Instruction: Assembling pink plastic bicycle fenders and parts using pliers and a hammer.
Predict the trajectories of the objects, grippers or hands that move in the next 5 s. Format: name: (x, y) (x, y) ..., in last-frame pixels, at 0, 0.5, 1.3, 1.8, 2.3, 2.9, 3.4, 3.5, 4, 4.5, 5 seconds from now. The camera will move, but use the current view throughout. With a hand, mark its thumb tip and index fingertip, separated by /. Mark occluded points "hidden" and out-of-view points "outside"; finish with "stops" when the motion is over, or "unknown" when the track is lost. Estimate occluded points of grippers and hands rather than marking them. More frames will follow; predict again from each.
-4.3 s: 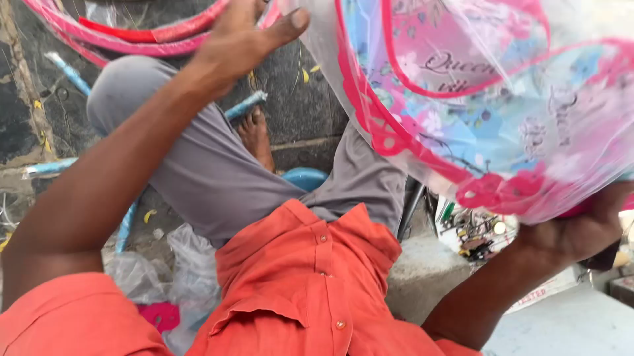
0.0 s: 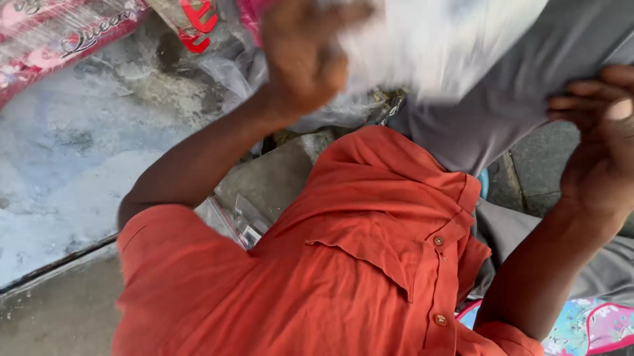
large clear plastic bag: (436, 44) (303, 115) (372, 125) hidden hidden hidden hidden hidden hidden hidden hidden
small clear zip bag: hidden outside (631, 163) (590, 304) (576, 320) (594, 344) (596, 353) (599, 350) (598, 331) (583, 309) (589, 332)
bunch of small silver screws: hidden hidden (617, 168) (554, 287) (543, 302) (549, 322) (554, 340) (556, 337) (567, 322) (562, 295) (547, 285)
bunch of black plastic clips: hidden hidden hidden (561, 285) (552, 299) hidden hidden hidden hidden hidden (543, 285)
left hand: (343, 46)/(333, 58) (283, 136)/(284, 122) (550, 148)/(560, 120) (562, 300)/(591, 302) (552, 318)/(581, 329) (556, 335)/(545, 321) (565, 332)/(582, 333) (562, 332)/(595, 340) (605, 292)/(607, 336) (598, 287)/(583, 317) (593, 278)/(572, 300)
right hand: (608, 105)/(600, 79) outside (621, 164)/(628, 167) (568, 324)/(573, 323) (545, 335)/(542, 332) (534, 331)/(538, 335) (547, 352)/(547, 353) (543, 342)/(544, 345) (577, 350)/(586, 355) (566, 334)/(578, 340) outside

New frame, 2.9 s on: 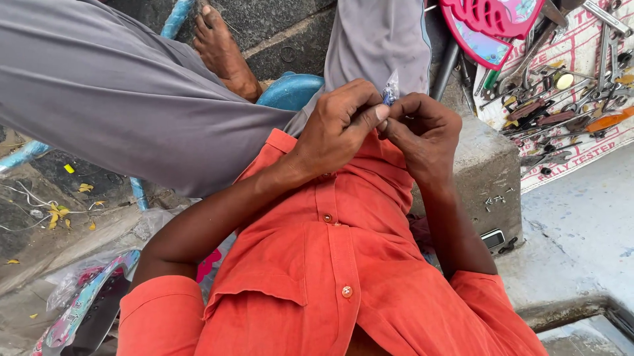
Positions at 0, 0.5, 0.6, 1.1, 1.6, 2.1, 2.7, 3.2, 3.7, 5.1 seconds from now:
small clear zip bag: (390, 91) (395, 102) (394, 94) (379, 89) (368, 86) (389, 95) hidden hidden hidden hidden
bunch of small silver screws: (381, 99) (400, 104) (392, 102) (358, 95) (302, 103) (315, 94) (338, 78) (370, 74) (387, 56) hidden
bunch of black plastic clips: hidden hidden hidden hidden hidden (336, 105) (355, 90) (503, 146) (535, 240) (487, 260)
left hand: (386, 111)/(373, 114) (381, 107)/(382, 89) (383, 105)/(392, 74) (339, 55)/(388, 62) (340, 45)/(372, 70) (334, 41)/(358, 68) (336, 41)/(364, 61) (358, 38)/(373, 55) (374, 18)/(388, 30) (309, 29)/(301, 6)
right hand: (386, 120)/(391, 116) (405, 121)/(407, 118) (395, 120)/(400, 117) (403, 94)/(410, 84) (382, 107)/(388, 99) (418, 103)/(419, 103) (367, 107)/(373, 89) (495, 166)/(504, 159) (530, 250)/(536, 249) (516, 226)/(519, 218)

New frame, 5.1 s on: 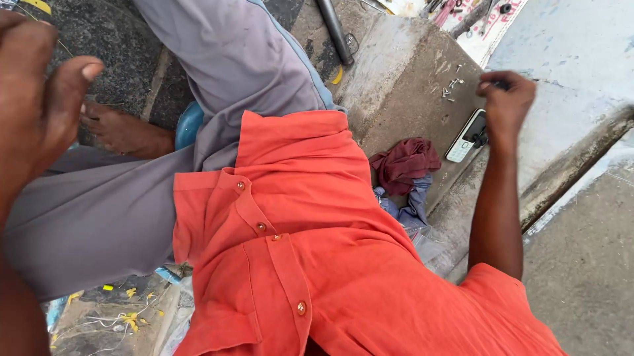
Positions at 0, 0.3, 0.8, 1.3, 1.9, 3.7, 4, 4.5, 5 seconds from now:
bunch of small silver screws: hidden (463, 93) (435, 78) stops
left hand: (84, 73)/(55, 60) (92, 71)/(61, 59) (55, 93)/(48, 75) (33, 61)/outside outside outside outside outside outside
right hand: (485, 84)/(482, 75) (464, 97)/(463, 85) (471, 102)/(472, 80) (473, 80)/(472, 67) outside unknown

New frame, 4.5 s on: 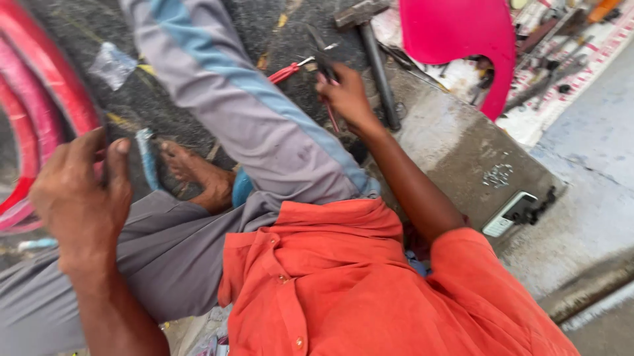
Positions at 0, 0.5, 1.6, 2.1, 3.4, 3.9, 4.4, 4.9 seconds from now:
pink floral bicycle guard panel: outside outside outside outside outside (285, 53) (193, 179) (163, 187)
pink-handled pliers: (326, 71) (340, 103) (292, 173) (307, 175) outside (387, 110) (371, 152) (308, 153)
small bent metal wire hook: hidden hidden (265, 179) (292, 148) hidden hidden hidden (317, 164)
left hand: (117, 146)/(100, 140) (152, 171)/(134, 154) (245, 185)/(248, 174) (307, 201)/(310, 164) (198, 160)/(205, 153) (303, 114)/(289, 57) (255, 197)/(247, 154) (245, 207)/(221, 156)
right hand: (320, 84)/(322, 71) (336, 136)/(341, 99) (309, 215)/(303, 210) (317, 220)/(295, 196) outside (347, 149)/(360, 128) (350, 180)/(364, 170) (315, 179)/(315, 164)

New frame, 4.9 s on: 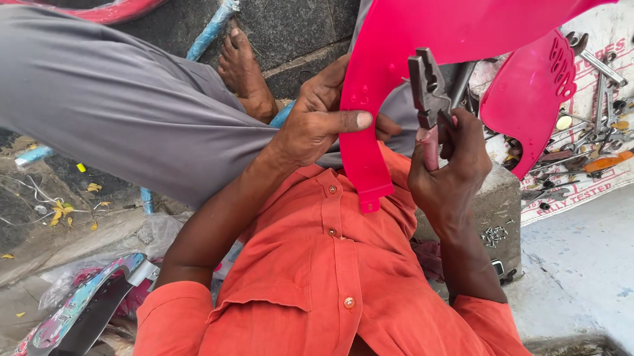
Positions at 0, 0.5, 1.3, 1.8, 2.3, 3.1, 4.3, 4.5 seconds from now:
pink floral bicycle guard panel: (451, 22) (407, 18) (375, 27) (384, 55) (352, 38) (209, 8) (203, 47) (196, 30)
pink-handled pliers: (430, 107) (398, 117) (370, 95) (411, 118) (451, 112) (429, 92) (401, 105) (515, 142)
small bent metal wire hook: (446, 119) (416, 124) hidden hidden hidden (438, 78) (415, 104) hidden
left hand: (365, 119)/(374, 55) (365, 115)/(368, 54) (378, 106)/(362, 45) (368, 65)/(409, 81) (390, 71)/(414, 70) (360, 42)/(363, 57) (358, 56)/(343, 87) (321, 22)/(319, 61)
right hand: (426, 133)/(448, 117) (403, 139)/(420, 119) (378, 125)/(389, 105) (377, 149)/(387, 132) (388, 178)/(401, 130) (415, 117)/(437, 101) (403, 127)/(417, 108) (449, 121)/(476, 107)

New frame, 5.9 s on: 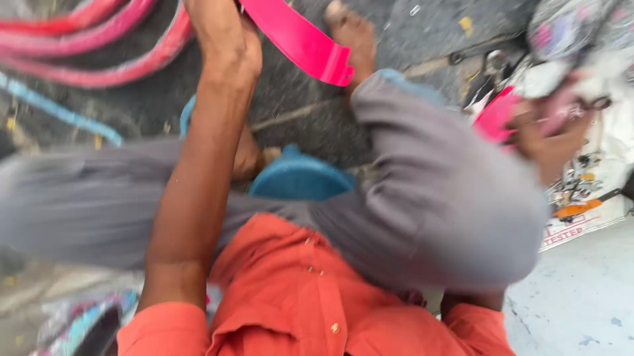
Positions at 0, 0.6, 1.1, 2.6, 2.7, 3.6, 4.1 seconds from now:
pink-handled pliers: (563, 104) (442, 21) (433, 53) (419, 54) (421, 52) (416, 15) (402, 14)
small bent metal wire hook: hidden outside outside (425, 1) outside outside outside
right hand: (523, 105)/(564, 94) (433, 47)/(424, 55) (421, 75)/(414, 68) (410, 72)/(408, 75) (413, 71)/(414, 73) (408, 36)/(407, 40) (396, 47)/(403, 41)

